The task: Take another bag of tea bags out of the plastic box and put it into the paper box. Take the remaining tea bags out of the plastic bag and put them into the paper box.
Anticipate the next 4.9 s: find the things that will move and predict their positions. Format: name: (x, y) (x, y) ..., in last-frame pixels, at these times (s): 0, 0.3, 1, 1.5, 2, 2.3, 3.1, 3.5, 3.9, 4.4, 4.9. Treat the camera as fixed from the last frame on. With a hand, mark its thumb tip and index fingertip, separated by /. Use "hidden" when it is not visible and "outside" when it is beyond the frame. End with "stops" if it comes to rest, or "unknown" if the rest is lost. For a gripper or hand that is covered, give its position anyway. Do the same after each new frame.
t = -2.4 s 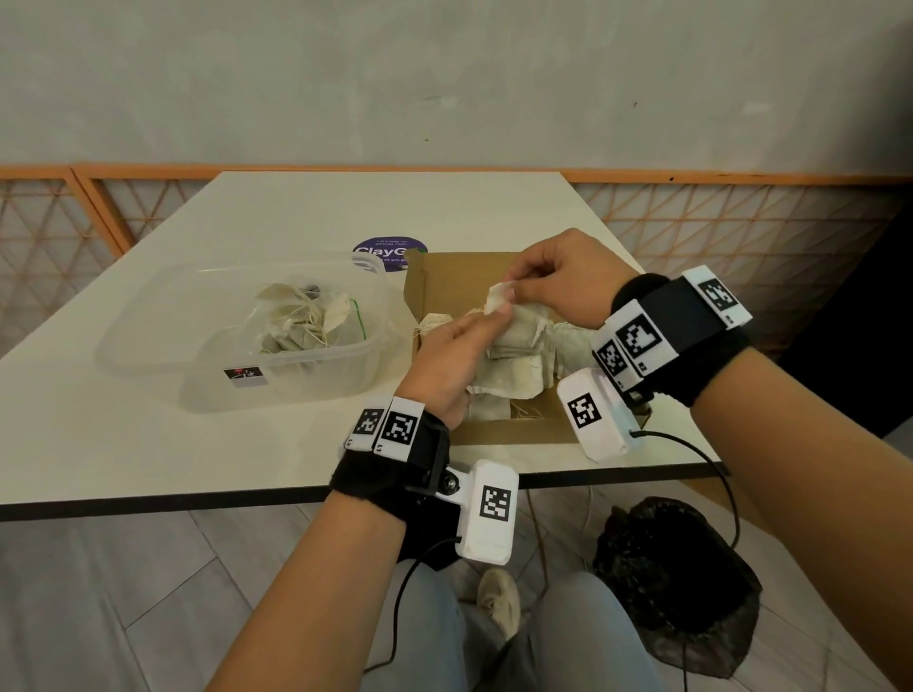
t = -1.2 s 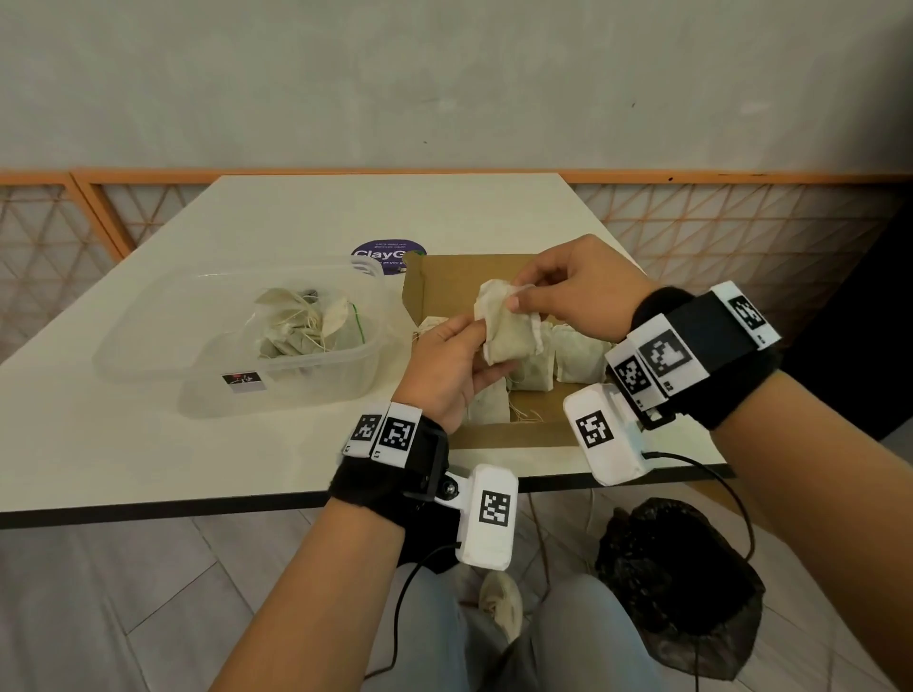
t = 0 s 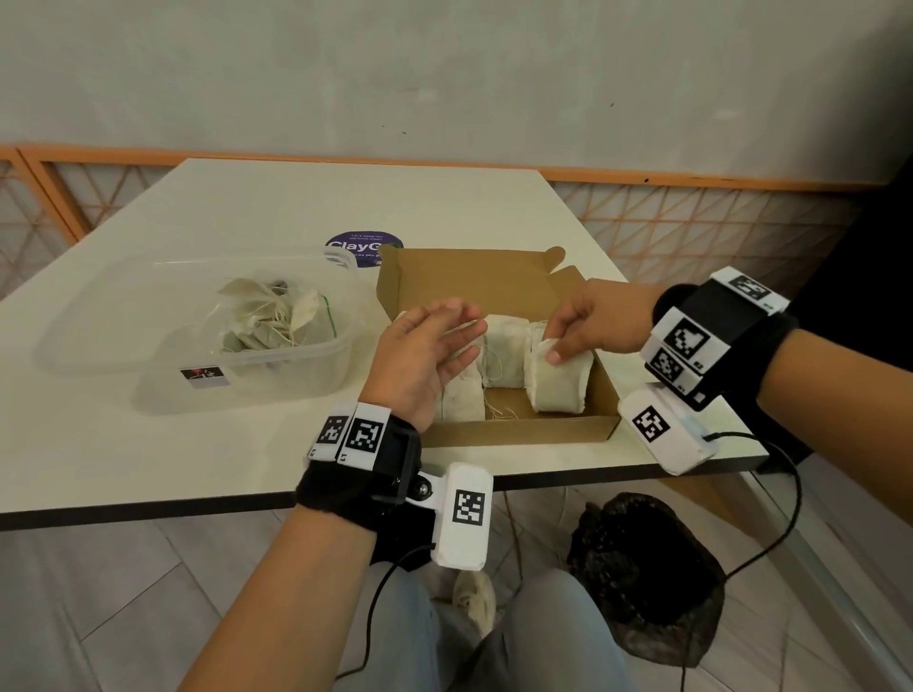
clear plastic bag of tea bags: (278, 317) (278, 317) (278, 317) (278, 317) (278, 317) (278, 317) (280, 309) (282, 315) (277, 304) (270, 294) (273, 294)
left hand: (458, 303)/(463, 301) (455, 304)/(461, 300) (458, 305)/(462, 300) (456, 305)/(462, 301) (363, 235)/(369, 227) (140, 249)/(135, 232) (273, 303)/(250, 324) (249, 329)/(233, 334) (270, 265)/(264, 276) (227, 249)/(265, 270) (214, 243)/(279, 273)
right hand: (546, 362)/(542, 353) (536, 361)/(534, 354) (565, 364)/(558, 329) (551, 387)/(539, 394) (592, 260)/(575, 257) (379, 300)/(365, 291) (271, 334)/(285, 329) (293, 326)/(302, 289) (281, 314)/(287, 265) (250, 267)/(249, 241) (248, 268)/(255, 228)

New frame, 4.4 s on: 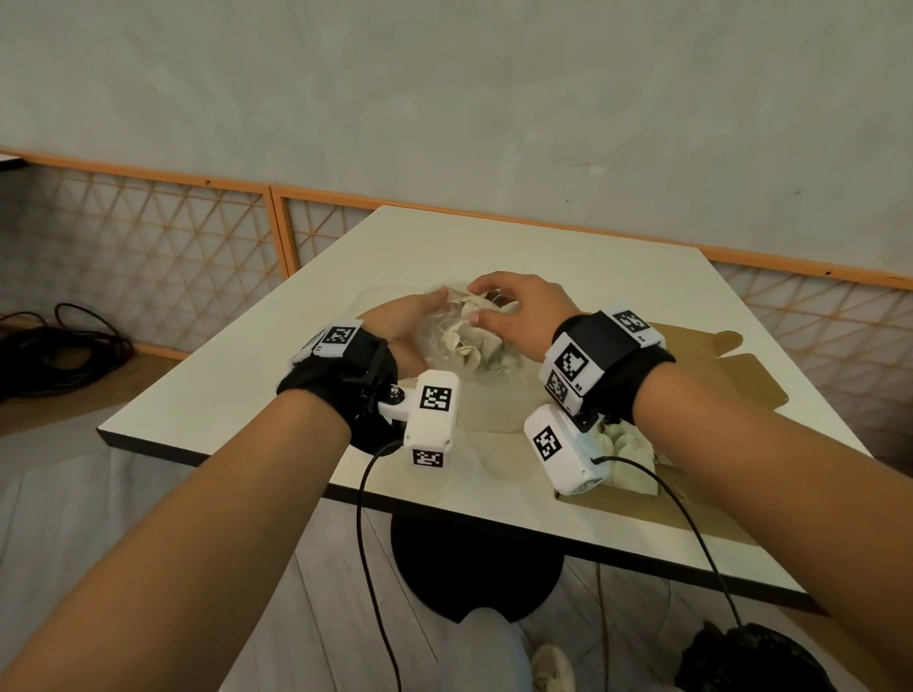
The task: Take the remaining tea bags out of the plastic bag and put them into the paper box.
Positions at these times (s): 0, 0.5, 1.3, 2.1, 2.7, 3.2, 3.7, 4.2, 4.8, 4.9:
clear plastic bag of tea bags: (469, 335) (470, 335) (486, 335) (473, 331) (487, 324) (490, 316) (486, 319) (496, 335) (520, 345) (524, 353)
bunch of tea bags: hidden hidden hidden hidden hidden hidden (522, 288) (535, 261) (518, 282) (511, 299)
left hand: (450, 294)/(472, 314) (439, 287)/(480, 319) (479, 302)/(500, 321) (462, 295)/(491, 310) (475, 311)/(497, 316) (461, 316)/(487, 313) (460, 283)/(487, 300) (477, 338)/(493, 328) (483, 367)/(506, 332) (485, 366)/(504, 338)
right hand: (469, 312)/(468, 290) (467, 313)/(474, 280) (475, 308)/(478, 293) (478, 300)/(474, 287) (495, 297)/(488, 295) (507, 284)/(508, 276) (515, 320)/(501, 289) (532, 281)/(533, 271) (524, 296)/(521, 274) (516, 319)/(511, 295)

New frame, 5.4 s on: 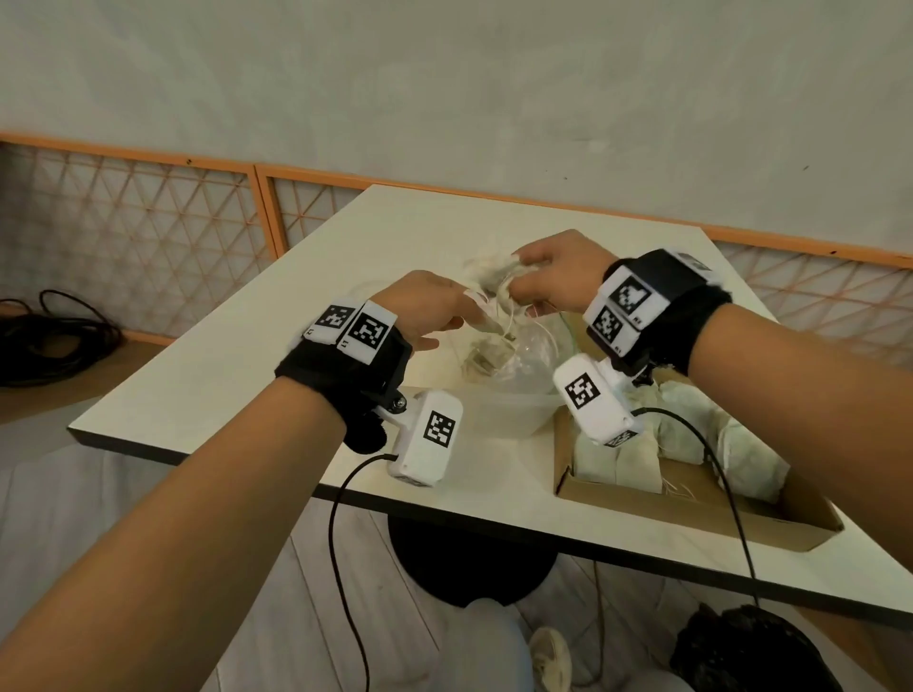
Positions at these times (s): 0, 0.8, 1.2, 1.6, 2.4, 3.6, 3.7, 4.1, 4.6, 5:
clear plastic bag of tea bags: (509, 354) (502, 354) (442, 343) stops
bunch of tea bags: (498, 275) (593, 142) (656, 152) (777, 183) (657, 372) (555, 413) (557, 415) (554, 417) stops
white tea bag: hidden hidden hidden hidden hidden hidden hidden (597, 397) (592, 397) (628, 387)
left hand: (486, 330)/(481, 317) (477, 382)/(475, 348) (617, 371)/(578, 250) (676, 303)/(704, 297) (628, 306)/(718, 341) (558, 392)/(558, 373) (555, 401)/(556, 377) stops
right hand: (511, 293)/(504, 273) (586, 149)/(557, 136) (647, 165)/(615, 147) (764, 210)/(735, 182) (668, 369)/(642, 345) (683, 435)/(683, 426) (673, 422)/(676, 412) (606, 409)/(617, 409) (603, 428)/(611, 369) (639, 376)/(642, 376)

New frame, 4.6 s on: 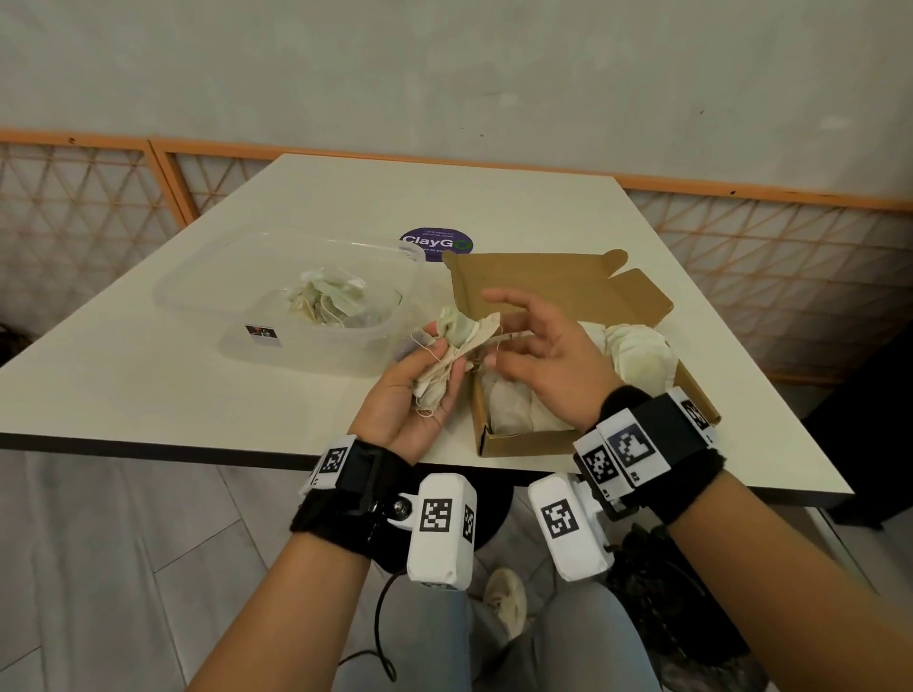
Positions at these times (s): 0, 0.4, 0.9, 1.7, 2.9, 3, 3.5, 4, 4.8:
white tea bag: (478, 334) (502, 318) (565, 403) (549, 398) (548, 399) (550, 400) (557, 402) (568, 400) (560, 393)
right hand: (484, 360)/(481, 301) (513, 307)/(512, 306) (549, 392)/(541, 391) (550, 386)/(564, 389) (555, 410)/(536, 365) (554, 401)/(535, 366) (565, 370)/(555, 353) (574, 371)/(558, 364) (573, 395)/(567, 349)

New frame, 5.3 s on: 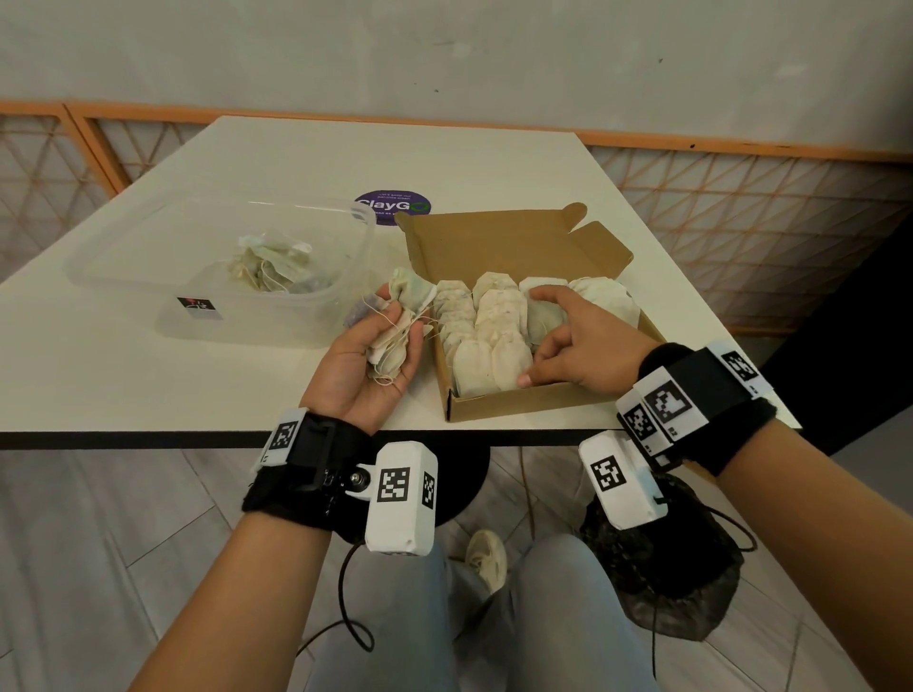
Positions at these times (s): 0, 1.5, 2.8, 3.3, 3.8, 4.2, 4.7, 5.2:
bunch of tea bags: (399, 325) (395, 345) (397, 352) stops
white tea bag: hidden (426, 269) (551, 277) (604, 318) (619, 346) (616, 343) (614, 338) (612, 333)
left hand: (398, 306)/(399, 286) (399, 309)/(403, 281) (419, 297)/(419, 294) (405, 298)/(411, 292) (408, 299)/(410, 290) (410, 300)/(412, 290) (383, 288)/(411, 293) (385, 296)/(417, 306)
right hand: (517, 384)/(524, 294) (437, 273)/(448, 275) (556, 275)/(556, 265) (595, 302)/(589, 296) (609, 327)/(595, 322) (641, 331)/(625, 350) (515, 337)/(508, 329) (417, 336)/(395, 322)

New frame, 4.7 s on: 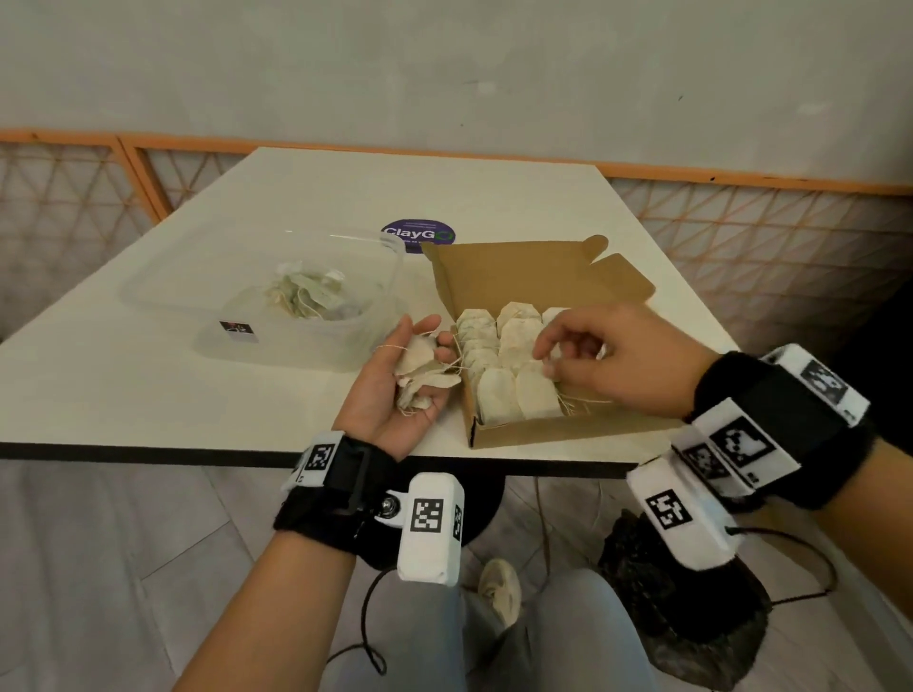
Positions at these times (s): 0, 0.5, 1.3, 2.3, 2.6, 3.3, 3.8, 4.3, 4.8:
bunch of tea bags: (421, 372) (425, 378) (418, 379) (418, 376) (419, 370) (475, 314) (486, 292) stops
purplish tea bag: hidden hidden (510, 386) (489, 391) (500, 400) stops
white tea bag: hidden hidden hidden hidden hidden (514, 307) (619, 321) (546, 390) (541, 393)
left hand: (411, 317)/(438, 323) (412, 324)/(443, 335) (412, 317)/(436, 322) (412, 319)/(435, 322) (401, 324)/(435, 320) (472, 273)/(493, 293) (492, 277)/(498, 282) (487, 278)/(497, 282) (497, 282)/(503, 284)
right hand: (540, 368)/(533, 360) (443, 364)/(423, 350) (520, 379)/(515, 369) (481, 412)/(468, 405) (444, 386)/(433, 345) (510, 299)/(507, 300) (594, 316)/(598, 307) (534, 386)/(519, 378) (542, 372)/(533, 367)

